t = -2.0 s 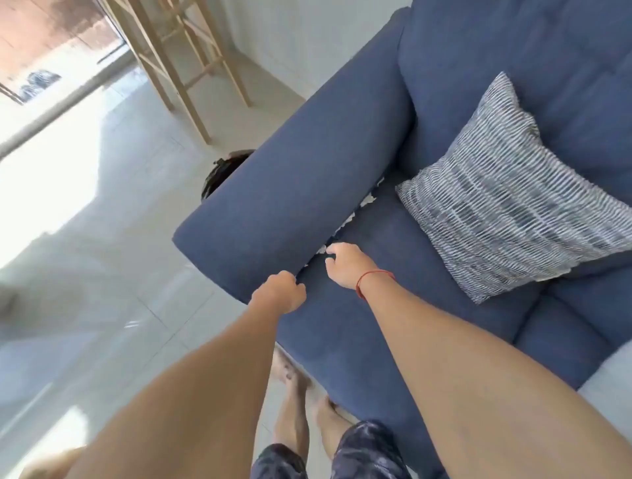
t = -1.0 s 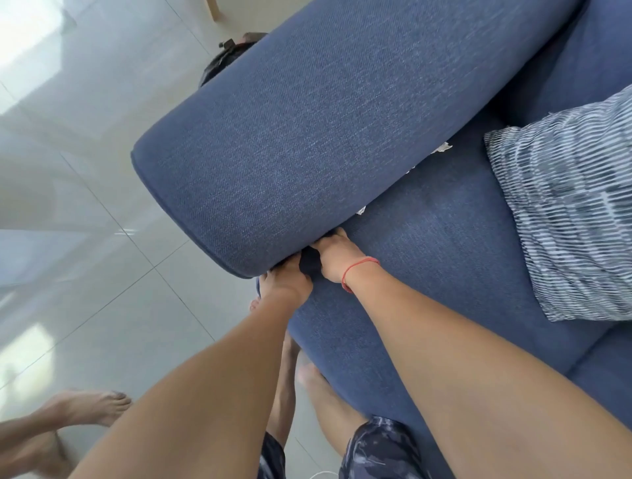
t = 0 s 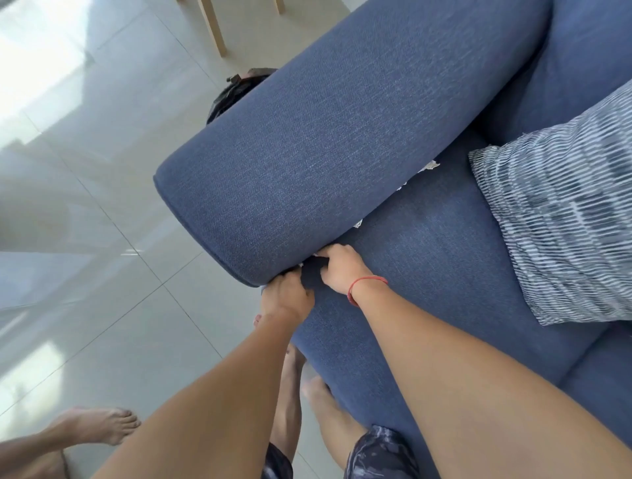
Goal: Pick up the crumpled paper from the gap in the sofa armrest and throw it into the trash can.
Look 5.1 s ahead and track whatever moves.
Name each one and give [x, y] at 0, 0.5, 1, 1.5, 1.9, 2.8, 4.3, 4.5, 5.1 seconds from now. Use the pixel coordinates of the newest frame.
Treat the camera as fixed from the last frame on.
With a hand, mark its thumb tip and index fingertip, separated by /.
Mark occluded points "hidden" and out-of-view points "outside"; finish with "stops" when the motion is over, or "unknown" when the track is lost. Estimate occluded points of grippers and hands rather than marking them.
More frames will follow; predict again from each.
small white paper scrap: [299, 266] [347, 228] [223, 17] hidden hidden hidden hidden hidden hidden
small white paper scrap: hidden [377, 239] outside [233, 43] hidden hidden hidden hidden hidden
small white paper scrap: hidden hidden hidden hidden hidden [349, 255] hidden [362, 228] outside
crumpled white paper: [358, 224] [358, 224] [358, 224] [358, 224] [358, 224] [358, 224] [365, 226] [413, 203] outside
left hand: [307, 287]/[300, 264] [338, 232]/[338, 246] [210, 25]/[225, 18] [211, 44]/[199, 47] [282, 21]/[252, 1] [357, 299]/[334, 272] [355, 271]/[335, 235] [358, 231]/[359, 226] outside
right hand: [328, 267]/[314, 257] [382, 240]/[386, 233] outside [270, 26]/[264, 18] outside [404, 279]/[396, 250] [373, 240]/[360, 231] [413, 201]/[410, 199] outside

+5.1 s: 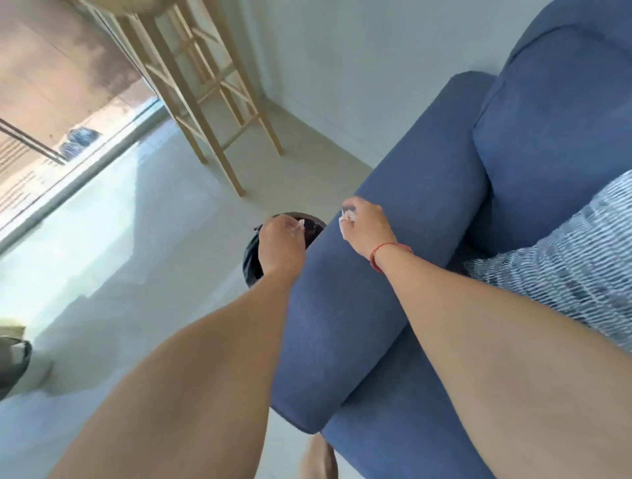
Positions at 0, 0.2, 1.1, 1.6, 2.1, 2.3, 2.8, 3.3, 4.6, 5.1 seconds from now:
small white paper scrap: [300, 224] [269, 215] hidden hidden hidden hidden hidden hidden hidden hidden
crumpled white paper: [347, 217] [300, 211] hidden hidden hidden hidden hidden hidden hidden hidden
large crumpled white paper: [408, 300] [408, 300] [408, 300] [408, 300] [408, 300] [408, 300] [408, 300] [408, 300] [408, 311] [418, 324]
crumpled white paper: [430, 276] [430, 276] [430, 276] [430, 276] [430, 276] [430, 276] [430, 276] [430, 276] [426, 279] [440, 298]
left hand: [296, 224]/[297, 227] [267, 215]/[267, 216] [327, 208]/[320, 203] [490, 269]/[459, 253] [441, 345]/[421, 333] [425, 333]/[404, 315] [415, 331]/[400, 303] [420, 336]/[400, 308] [410, 318]/[397, 321] [418, 336]/[412, 342]
right hand: [349, 216]/[344, 212] [303, 209]/[298, 212] [375, 199]/[370, 183] [560, 257]/[549, 232] [485, 327]/[471, 310] [454, 321]/[439, 304] [424, 314]/[403, 300] [427, 316]/[417, 309] [434, 307]/[418, 281] [450, 296]/[443, 291]

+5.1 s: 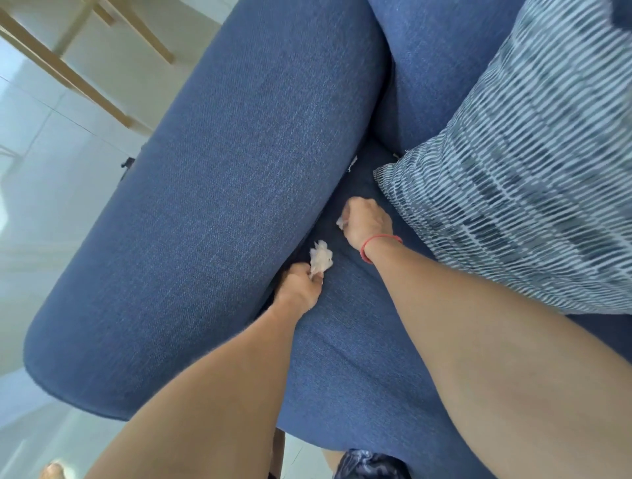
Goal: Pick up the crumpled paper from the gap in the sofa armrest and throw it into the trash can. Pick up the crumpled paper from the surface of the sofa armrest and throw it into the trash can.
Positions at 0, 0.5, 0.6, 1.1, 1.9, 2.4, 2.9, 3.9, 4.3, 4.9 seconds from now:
large crumpled white paper: [320, 258] [294, 143] [245, 111] [19, 116] hidden hidden hidden hidden hidden hidden
crumpled white paper: [342, 222] [334, 136] [302, 114] [80, 93] hidden hidden hidden hidden hidden hidden
crumpled white paper: [353, 163] hidden hidden hidden hidden hidden hidden hidden hidden [341, 99]
left hand: [319, 273]/[316, 279] [293, 156]/[293, 169] [242, 131]/[245, 155] [23, 124]/[25, 132] [122, 89]/[113, 75] [283, 48]/[242, 22] [287, 48]/[242, 18] [288, 50]/[243, 21] [289, 51]/[243, 24] [258, 87]/[227, 47]
right hand: [353, 218]/[347, 214] [333, 134]/[330, 141] [297, 113]/[295, 119] [61, 86]/[68, 89] [178, 66]/[180, 48] [367, 140]/[372, 135] [349, 192]/[345, 176] unknown

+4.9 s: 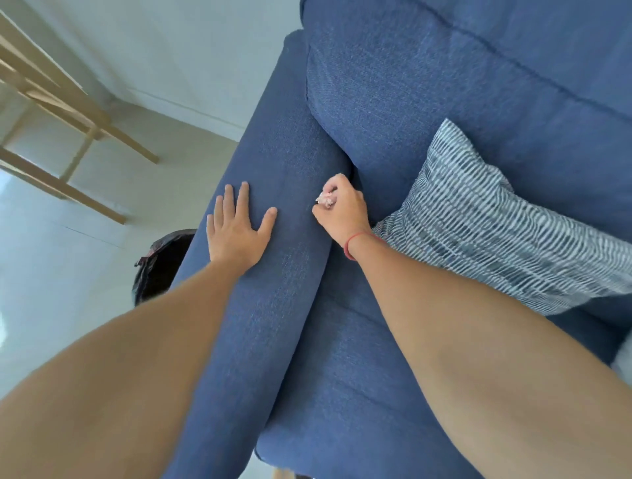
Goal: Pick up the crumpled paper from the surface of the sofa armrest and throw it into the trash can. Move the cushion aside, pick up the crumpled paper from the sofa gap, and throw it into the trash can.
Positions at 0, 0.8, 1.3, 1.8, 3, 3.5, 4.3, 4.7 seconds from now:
striped cushion: [484, 232] [484, 232] [484, 232] [484, 232] [457, 245] [432, 259] [361, 391] [361, 391]
crumpled white paper: [326, 200] [253, 214] [145, 237] hidden hidden hidden hidden hidden
left hand: [271, 209]/[242, 183] [256, 213]/[256, 215] [143, 236]/[147, 248] [123, 250]/[96, 255] [474, 196]/[459, 150] [495, 286]/[472, 256] outside/[456, 405] [455, 381]/[428, 339]
right hand: [320, 207]/[322, 198] [273, 229]/[263, 211] [218, 235]/[230, 198] [203, 238]/[225, 194] [517, 220]/[548, 181] [564, 311]/[553, 267] outside/[570, 462] [536, 403]/[525, 356]

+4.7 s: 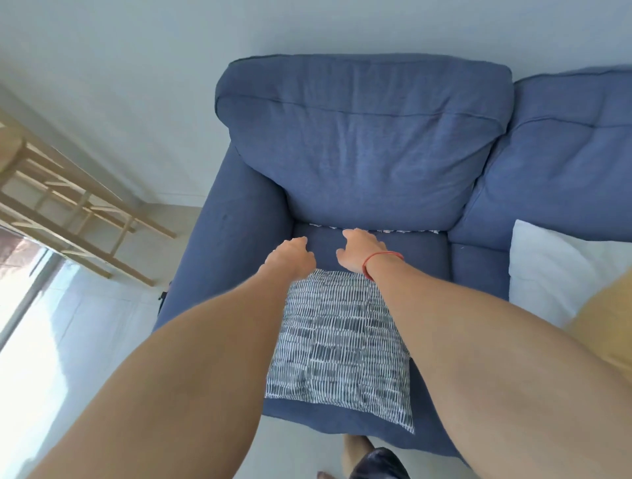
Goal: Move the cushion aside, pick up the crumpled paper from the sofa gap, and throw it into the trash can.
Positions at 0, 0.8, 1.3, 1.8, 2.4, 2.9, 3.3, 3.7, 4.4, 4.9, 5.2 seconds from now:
small white paper scrap: [316, 225] [316, 225] hidden hidden [259, 195] [132, 248] hidden hidden hidden hidden hidden
small white paper scrap: [334, 228] [334, 228] hidden hidden [282, 205] [165, 228] [162, 279] hidden hidden hidden hidden
left hand: [307, 253]/[300, 244] [309, 238]/[309, 230] [310, 236]/[320, 225] [310, 233]/[312, 227] [256, 197]/[258, 197] [135, 250]/[136, 249] [134, 262]/[134, 264] [194, 207]/[190, 207] [323, 224]/[318, 220] [349, 234]/[349, 225] [349, 236]/[351, 228]
right hand: [343, 248]/[346, 235] [326, 242]/[328, 237] [331, 244]/[328, 227] [327, 243]/[330, 227] [282, 201]/[282, 205] [165, 221]/[164, 228] [163, 238]/[160, 238] [223, 203]/[224, 197] [350, 230]/[351, 226] [362, 246]/[357, 226] [366, 247]/[361, 230]

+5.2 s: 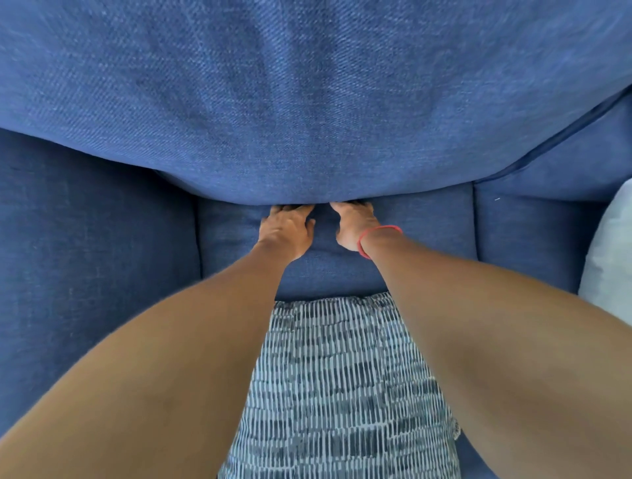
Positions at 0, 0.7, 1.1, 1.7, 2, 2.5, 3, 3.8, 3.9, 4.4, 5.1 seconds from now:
small white paper scrap: hidden [293, 221] [176, 253] outside outside outside hidden hidden hidden hidden hidden
small white paper scrap: hidden hidden [256, 220] outside outside outside hidden hidden hidden hidden hidden
left hand: [311, 218]/[311, 195] [298, 222]/[294, 217] [179, 253]/[177, 243] outside outside outside outside [399, 282]/[368, 248] [387, 274]/[363, 249] [381, 228]/[374, 186] [385, 227]/[369, 188]
right hand: [345, 233]/[329, 195] [324, 224]/[327, 213] [249, 234]/[253, 225] outside outside outside [8, 322]/[44, 258] [459, 264]/[454, 237] [437, 259]/[434, 235] [405, 214]/[394, 183] [401, 223]/[395, 175]

